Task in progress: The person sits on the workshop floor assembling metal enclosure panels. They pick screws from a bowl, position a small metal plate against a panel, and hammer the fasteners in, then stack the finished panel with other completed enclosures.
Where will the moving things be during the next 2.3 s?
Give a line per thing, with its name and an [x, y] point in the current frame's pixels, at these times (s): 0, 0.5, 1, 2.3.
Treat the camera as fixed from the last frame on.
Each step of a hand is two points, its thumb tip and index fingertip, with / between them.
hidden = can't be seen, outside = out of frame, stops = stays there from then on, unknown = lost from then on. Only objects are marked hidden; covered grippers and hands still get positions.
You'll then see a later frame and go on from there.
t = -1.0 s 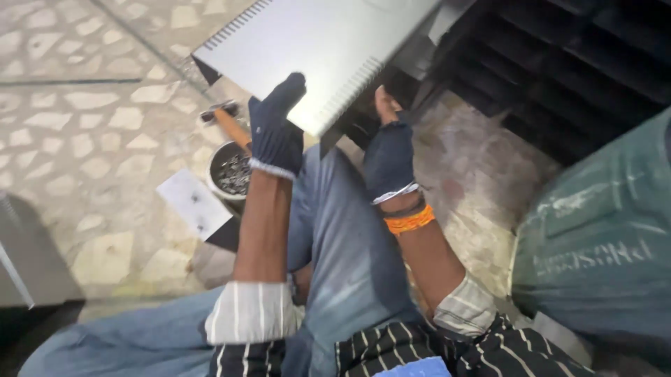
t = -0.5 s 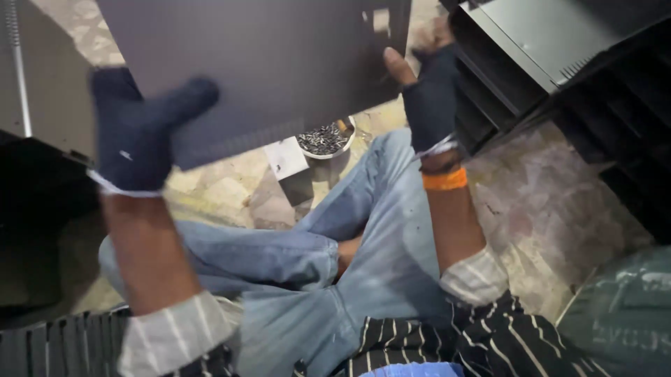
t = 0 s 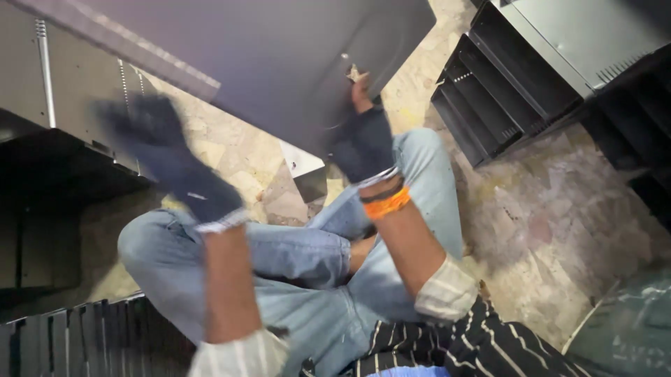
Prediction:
silver vented metal enclosure cover: [267, 47] [206, 89] [242, 127] [245, 138]
left hand: [224, 118]/[217, 104] [156, 145]/[158, 128] [198, 165]/[199, 148] [204, 176]/[205, 158]
right hand: [363, 78]/[333, 71] [358, 115]/[342, 98] [317, 166]/[323, 133] [314, 177]/[321, 142]

